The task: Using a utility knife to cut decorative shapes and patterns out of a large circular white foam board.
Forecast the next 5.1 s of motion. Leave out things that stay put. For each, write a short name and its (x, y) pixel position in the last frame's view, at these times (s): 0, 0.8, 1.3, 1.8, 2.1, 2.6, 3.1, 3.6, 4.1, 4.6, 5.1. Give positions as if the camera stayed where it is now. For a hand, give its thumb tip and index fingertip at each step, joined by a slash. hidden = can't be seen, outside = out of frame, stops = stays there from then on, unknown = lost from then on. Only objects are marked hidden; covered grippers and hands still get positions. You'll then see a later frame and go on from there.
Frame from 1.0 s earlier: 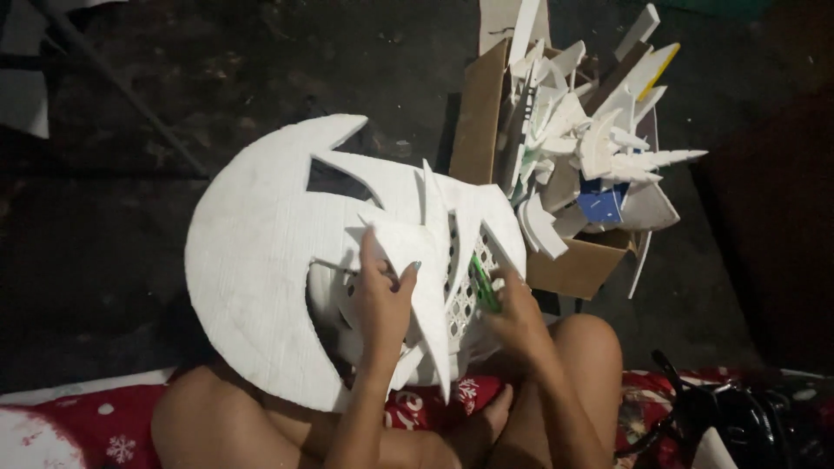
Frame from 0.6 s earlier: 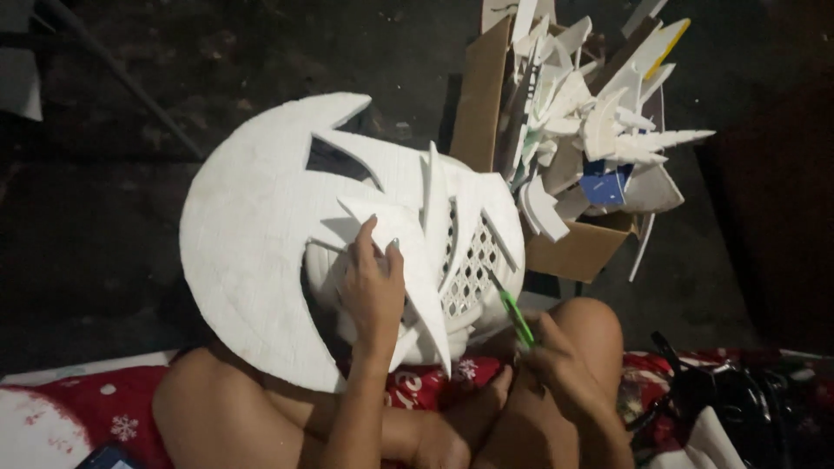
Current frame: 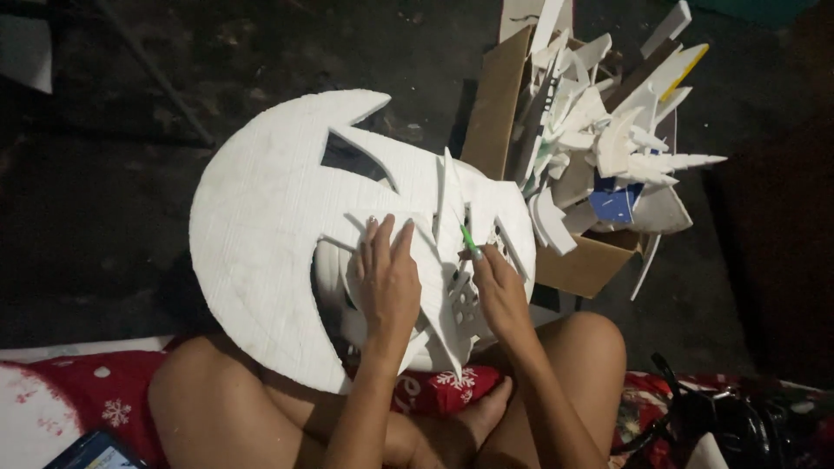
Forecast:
green utility knife: (470, 244) (432, 227) (430, 227) (433, 230) (433, 233) (439, 244) (445, 251) (446, 258) (448, 263) (457, 280) (462, 296)
right hand: (480, 252)/(462, 259) (452, 260)/(435, 226) (445, 246)/(431, 223) (447, 253)/(432, 233) (446, 257)/(431, 237) (456, 271)/(441, 249) (463, 278)/(446, 257) (459, 282)/(447, 262) (463, 292)/(450, 261) (471, 314)/(460, 282) (480, 332)/(468, 299)

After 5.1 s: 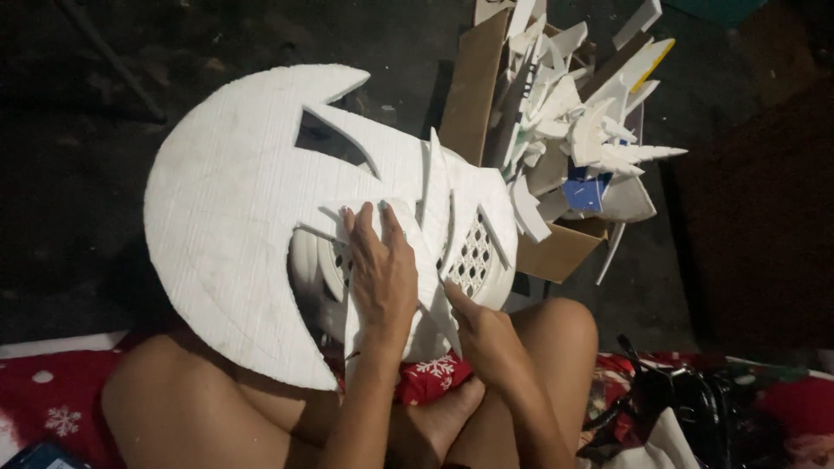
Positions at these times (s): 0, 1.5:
green utility knife: (446, 285) (452, 206)
pointed white foam cutout: (422, 259) (404, 233)
right hand: (464, 322)/(451, 288) (432, 223)/(436, 227)

